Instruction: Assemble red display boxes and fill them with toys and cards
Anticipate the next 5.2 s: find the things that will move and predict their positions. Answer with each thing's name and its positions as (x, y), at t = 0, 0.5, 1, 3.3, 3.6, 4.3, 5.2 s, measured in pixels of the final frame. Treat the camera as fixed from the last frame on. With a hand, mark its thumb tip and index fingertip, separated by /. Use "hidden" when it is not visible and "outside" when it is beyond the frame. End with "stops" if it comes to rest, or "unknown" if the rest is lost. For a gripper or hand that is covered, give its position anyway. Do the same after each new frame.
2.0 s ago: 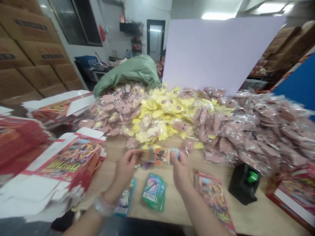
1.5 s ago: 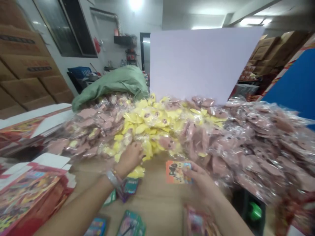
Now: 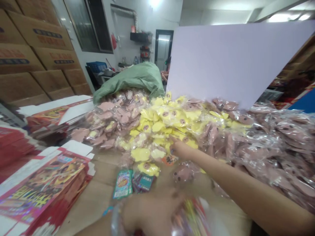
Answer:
red printed toy box: (190, 218) (171, 170) (153, 159) hidden hidden hidden outside
small bunch of cards with orange card: (170, 159) (172, 144) (176, 122) hidden hidden hidden hidden
yellow toy in clear bag: hidden (177, 139) (178, 108) hidden hidden hidden hidden
left hand: outside/(195, 200) (167, 188)/(172, 153) (151, 173)/(151, 148) unknown
right hand: (173, 152)/(173, 154) (184, 148)/(186, 148) (184, 118)/(183, 121) unknown

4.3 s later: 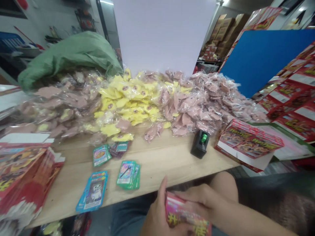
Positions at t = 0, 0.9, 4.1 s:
red printed toy box: (187, 216) (188, 144) hidden
left hand: (186, 225)/(164, 176) (182, 148)/(186, 142) (197, 193)/(192, 193)
right hand: (185, 208)/(171, 206) (208, 138)/(206, 140) (220, 187)/(197, 187)

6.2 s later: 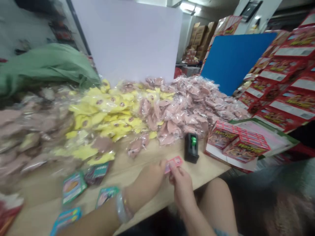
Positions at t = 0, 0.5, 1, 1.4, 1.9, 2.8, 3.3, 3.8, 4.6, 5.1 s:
red printed toy box: (173, 165) (172, 186) (174, 184) (174, 184) (174, 184) (173, 190) (163, 176) (156, 174) (170, 187) outside
small bunch of cards with orange card: hidden hidden (109, 200) (108, 209) (113, 195) (213, 164) (212, 195) (196, 200) (189, 195) hidden
yellow toy in clear bag: hidden hidden hidden hidden hidden (194, 167) (194, 179) (197, 188) hidden hidden
left hand: (165, 174)/(168, 171) (97, 215)/(100, 189) outside outside (97, 184)/(107, 179) (168, 200)/(188, 189) (183, 185)/(178, 159) (183, 173)/(183, 175) (177, 200)/(178, 169) outside/(176, 189)
right hand: (177, 168)/(178, 181) (160, 169)/(164, 163) (110, 222)/(104, 214) (107, 224)/(103, 232) (110, 189)/(115, 186) (209, 160)/(207, 154) (221, 190)/(216, 181) (204, 196)/(200, 182) (182, 186)/(176, 179) outside

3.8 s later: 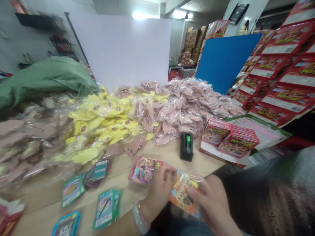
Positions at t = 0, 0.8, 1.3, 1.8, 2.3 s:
red printed toy box: (147, 171) (161, 182) (163, 227) outside outside
small bunch of cards with orange card: (186, 193) (180, 189) hidden hidden hidden
left hand: (172, 168)/(174, 170) (168, 195)/(169, 165) outside/(164, 182) outside/(164, 226) outside/(159, 205)
right hand: (190, 187)/(189, 176) (171, 180)/(167, 175) (162, 226)/(161, 233) (182, 229)/(167, 218) outside

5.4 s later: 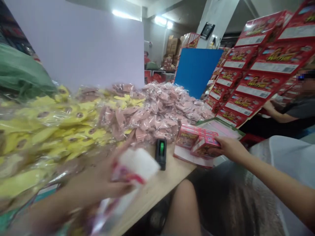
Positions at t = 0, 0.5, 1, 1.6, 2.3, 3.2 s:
red printed toy box: (123, 190) (166, 208) outside outside outside (119, 195)
left hand: (153, 175)/(148, 147) (173, 210)/(154, 183) outside/(126, 232) outside/(100, 223) outside (110, 207)/(120, 184)
right hand: (210, 149)/(213, 142) (201, 193)/(195, 168) outside/(139, 215) outside outside (160, 157)/(161, 157)

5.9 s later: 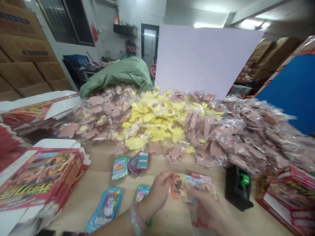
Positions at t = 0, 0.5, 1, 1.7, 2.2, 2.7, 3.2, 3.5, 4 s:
red printed toy box: (203, 190) (188, 177) (176, 165) (209, 199) (234, 220) outside outside outside outside
small bunch of cards with orange card: (181, 187) (168, 126) (153, 112) (244, 200) (251, 201) hidden hidden hidden hidden
yellow toy in clear bag: hidden hidden (153, 105) (230, 184) hidden hidden hidden hidden hidden
right hand: (188, 184)/(185, 183) (164, 127)/(164, 131) (155, 110)/(153, 112) (233, 185)/(239, 196) (255, 202)/(242, 185) outside outside outside outside

